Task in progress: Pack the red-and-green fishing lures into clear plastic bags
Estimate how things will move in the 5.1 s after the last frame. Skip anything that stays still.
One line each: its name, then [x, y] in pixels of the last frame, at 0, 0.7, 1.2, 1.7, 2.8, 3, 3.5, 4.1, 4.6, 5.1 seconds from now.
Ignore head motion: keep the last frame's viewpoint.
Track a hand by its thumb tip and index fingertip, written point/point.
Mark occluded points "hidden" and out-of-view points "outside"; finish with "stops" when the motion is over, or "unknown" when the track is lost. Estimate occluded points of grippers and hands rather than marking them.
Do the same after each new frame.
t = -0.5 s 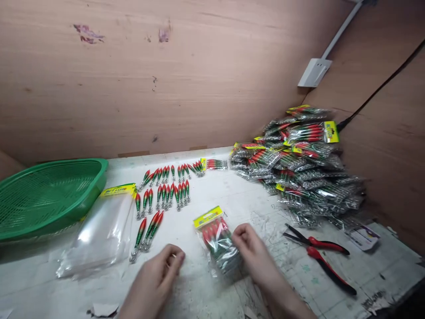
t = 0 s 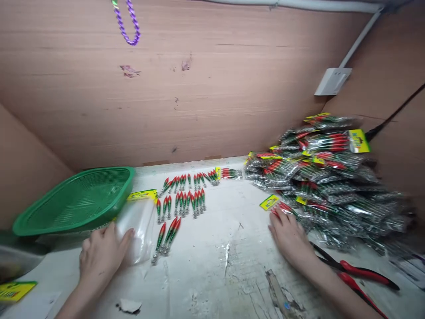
clear bag with yellow header: [136, 226] [121, 230] [117, 242] [153, 243] [156, 246] [158, 246] [163, 248] [159, 253] [152, 251] [129, 253]
red-and-green fishing lure: [173, 236] [173, 236] [181, 236] [179, 278] [182, 241] [171, 246] [172, 251] [169, 244] [166, 240] [135, 253]
left hand: [130, 228]/[117, 228] [105, 234]/[102, 234] [130, 234]/[121, 232] [164, 234]/[161, 228] [162, 241]/[176, 234] [163, 242]/[178, 237] [162, 245]/[172, 224] [155, 241]/[171, 231] [155, 243]/[172, 233] [141, 236]/[155, 220]
right hand: [273, 225]/[269, 217] [189, 252]/[182, 248] [190, 253]/[185, 251] [196, 300]/[184, 306] [203, 272]/[187, 273] [200, 270]/[185, 270] [200, 265]/[186, 268] [199, 256]/[189, 262] [194, 255]/[185, 262] [177, 264]/[165, 260]

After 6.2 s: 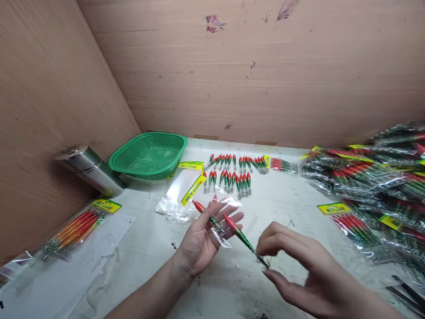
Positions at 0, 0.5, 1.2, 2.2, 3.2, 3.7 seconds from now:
clear bag with yellow header: [212, 214] [220, 215] [222, 217] [253, 235] stops
red-and-black pliers: [408, 296] [408, 296] [408, 296] [408, 296] outside [308, 296]
red-and-green fishing lure: [209, 217] [215, 221] [218, 224] [260, 238] stops
red-and-green fishing lure: [243, 237] [233, 218] [231, 212] [305, 272] [262, 247] [257, 245]
left hand: [216, 202]/[226, 200] [221, 206]/[237, 209] [221, 208]/[240, 211] [240, 234]/[227, 239] [266, 255]/[269, 262] [265, 256]/[262, 259]
right hand: [273, 262]/[265, 261] [257, 240]/[246, 241] [262, 249]/[245, 242] [339, 272]/[329, 266] outside [307, 314]/[294, 317]

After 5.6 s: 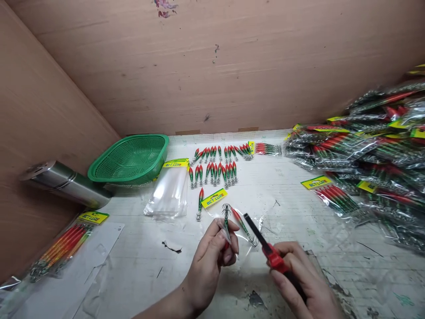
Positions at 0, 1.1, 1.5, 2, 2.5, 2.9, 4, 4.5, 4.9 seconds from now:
clear bag with yellow header: [231, 219] [231, 219] [233, 223] [238, 225] [234, 228] [225, 228] [202, 215] [209, 217] [207, 220]
red-and-black pliers: [275, 259] [298, 205] stops
red-and-green fishing lure: [241, 223] [241, 223] [246, 226] [254, 223] [249, 237] [230, 243] [206, 222] [212, 215] [213, 218]
red-and-green fishing lure: [226, 227] [273, 212] [292, 223] [272, 258] [256, 227] [234, 235] [210, 209] [217, 205] [218, 211]
left hand: [224, 229]/[237, 228] [213, 239]/[210, 240] [223, 216]/[224, 224] [233, 221]/[247, 225] [236, 237]/[244, 229] [226, 224]/[235, 214] [197, 203]/[214, 197] [205, 206]/[227, 206] [200, 204]/[219, 201]
right hand: [279, 257]/[275, 258] [292, 221]/[287, 212] [313, 240]/[309, 229] [296, 287]/[293, 283] [287, 257]/[284, 240] [269, 266]/[261, 252] [234, 230]/[226, 222] [240, 223]/[232, 216] [243, 229]/[234, 221]

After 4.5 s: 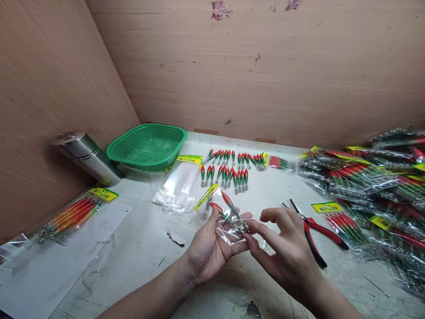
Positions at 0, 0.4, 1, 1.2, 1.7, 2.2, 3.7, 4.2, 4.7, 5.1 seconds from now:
clear bag with yellow header: [225, 218] [224, 221] [216, 219] [216, 220] [216, 218] [208, 214] [197, 204] [208, 214] stops
red-and-green fishing lure: [226, 217] [227, 220] [226, 221] [225, 218] [216, 216] [206, 220] [192, 204] [202, 220] [207, 219] [203, 216]
red-and-green fishing lure: [233, 208] [234, 214] [230, 214] [228, 213] [221, 211] [210, 214] [196, 200] [206, 214] [211, 214] [207, 212]
red-and-green fishing lure: [209, 202] [209, 202] [209, 202] [209, 202] [209, 202] [209, 202] [240, 235] [212, 211] [216, 210] [212, 208]
left hand: [219, 206]/[242, 211] [215, 203]/[235, 205] [235, 218]/[234, 204] [229, 215]/[230, 202] [231, 218]/[230, 199] [205, 200]/[227, 194] [193, 189]/[207, 177] [201, 195]/[225, 190] [209, 198]/[228, 193] [209, 199]/[223, 191]
right hand: [255, 231]/[249, 221] [258, 237]/[250, 227] [248, 233]/[236, 229] [252, 240]/[243, 230] [249, 234]/[236, 219] [239, 227]/[224, 218] [269, 261]/[258, 253] [247, 237]/[231, 231] [241, 225]/[232, 225] [256, 204]/[251, 199]

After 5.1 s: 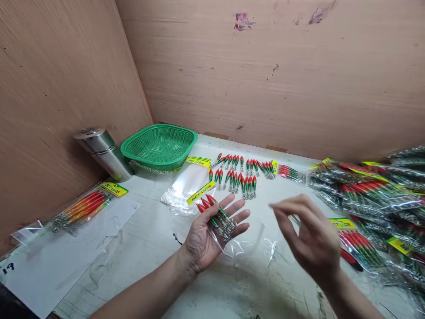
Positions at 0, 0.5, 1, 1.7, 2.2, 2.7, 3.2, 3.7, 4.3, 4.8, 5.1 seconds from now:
clear bag with yellow header: [219, 222] [217, 218] [221, 222] [224, 224] [219, 221] [223, 222] [224, 226] [228, 226] [250, 244] [256, 240] [256, 239]
red-and-green fishing lure: [211, 221] [210, 219] [213, 222] [216, 228] [212, 224] [214, 225] [215, 227] [219, 231] [239, 240] [247, 236] [246, 235]
red-and-green fishing lure: [216, 216] [214, 215] [218, 219] [221, 224] [216, 218] [220, 221] [220, 223] [224, 226] [245, 238] [251, 235] [251, 235]
red-and-green fishing lure: [221, 213] [220, 211] [224, 215] [226, 220] [221, 214] [224, 217] [226, 220] [230, 222] [251, 238] [257, 236] [257, 236]
red-and-green fishing lure: [254, 185] [259, 187] [263, 253] [233, 216] [226, 210] [229, 212] [230, 216] [235, 219] [256, 239] [261, 237] [262, 236]
red-and-green fishing lure: [250, 186] [250, 186] [250, 186] [250, 186] [251, 185] [271, 257] [242, 220] [241, 218] [261, 240] [267, 239] [267, 238]
left hand: [219, 203]/[233, 197] [220, 204]/[231, 196] [224, 209]/[236, 201] [229, 215]/[239, 204] [219, 203]/[228, 195] [222, 206]/[232, 198] [224, 207]/[232, 199] [230, 214]/[240, 206] [267, 264]/[257, 242] [266, 282]/[241, 230] [263, 275]/[241, 228]
right hand: [269, 213]/[263, 207] [262, 200]/[261, 199] [280, 274]/[278, 273] [260, 239]/[260, 249] [252, 198]/[249, 195] [310, 304]/[301, 285] [275, 256]/[259, 249] [267, 244]/[260, 243] [278, 276]/[276, 286] [279, 269]/[278, 278] [255, 284]/[250, 288]

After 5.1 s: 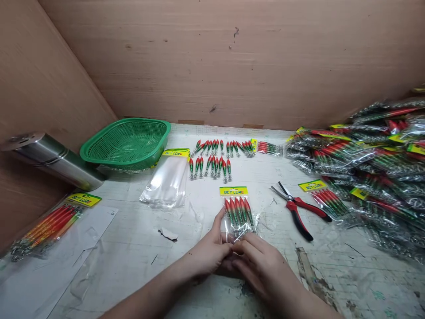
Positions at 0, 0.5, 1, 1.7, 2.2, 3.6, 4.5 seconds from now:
clear bag with yellow header: [238, 216] [239, 216] [244, 211] [243, 218] [239, 218] [239, 216] [331, 191]
red-and-green fishing lure: [230, 215] [230, 215] [242, 219] [234, 218] [230, 217] [230, 216] hidden
red-and-green fishing lure: [234, 214] [235, 214] [245, 215] [239, 217] [235, 216] [235, 215] hidden
red-and-green fishing lure: [239, 214] [240, 214] [248, 212] [244, 216] [240, 215] [240, 215] hidden
red-and-green fishing lure: [244, 213] [245, 214] [251, 208] [249, 216] [245, 215] [244, 215] hidden
red-and-green fishing lure: [249, 214] [250, 215] [256, 206] [255, 216] [251, 215] [249, 215] hidden
left hand: [246, 248]/[226, 209] [240, 253]/[220, 211] [243, 245]/[255, 232] [240, 254]/[246, 260] unknown
right hand: [240, 257]/[235, 262] [260, 251]/[263, 263] [307, 232]/[294, 219] [310, 227]/[308, 233] [271, 264]/[263, 268] [256, 228]/[260, 235] [349, 196]/[339, 193]

